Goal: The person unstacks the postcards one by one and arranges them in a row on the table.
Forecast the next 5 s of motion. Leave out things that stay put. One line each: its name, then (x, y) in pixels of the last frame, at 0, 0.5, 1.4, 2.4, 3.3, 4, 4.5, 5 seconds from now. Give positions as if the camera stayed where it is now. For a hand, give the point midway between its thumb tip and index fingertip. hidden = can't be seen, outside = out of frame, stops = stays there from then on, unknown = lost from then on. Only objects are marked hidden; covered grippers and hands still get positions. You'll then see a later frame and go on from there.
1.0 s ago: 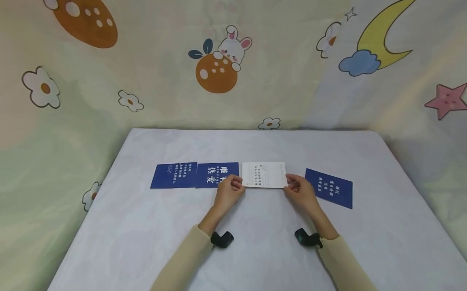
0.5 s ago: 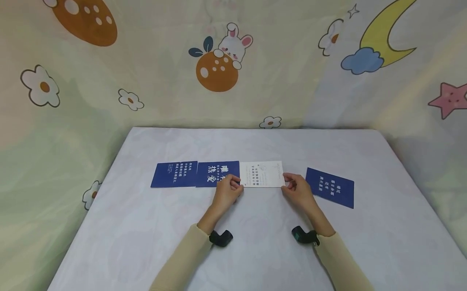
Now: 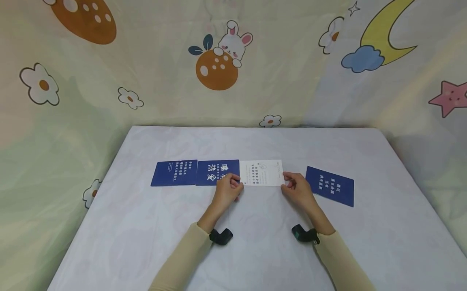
blue postcard with white text: (331, 186) (331, 186) (331, 186) (331, 185) (330, 185) (327, 184) (318, 178) (312, 175)
left hand: (243, 184) (242, 179) (261, 183) (312, 192) (309, 189) (305, 189) (298, 185) (293, 183)
right hand: (286, 181) (286, 181) (310, 181) (352, 198) (354, 199) (352, 196) (343, 188) (336, 184)

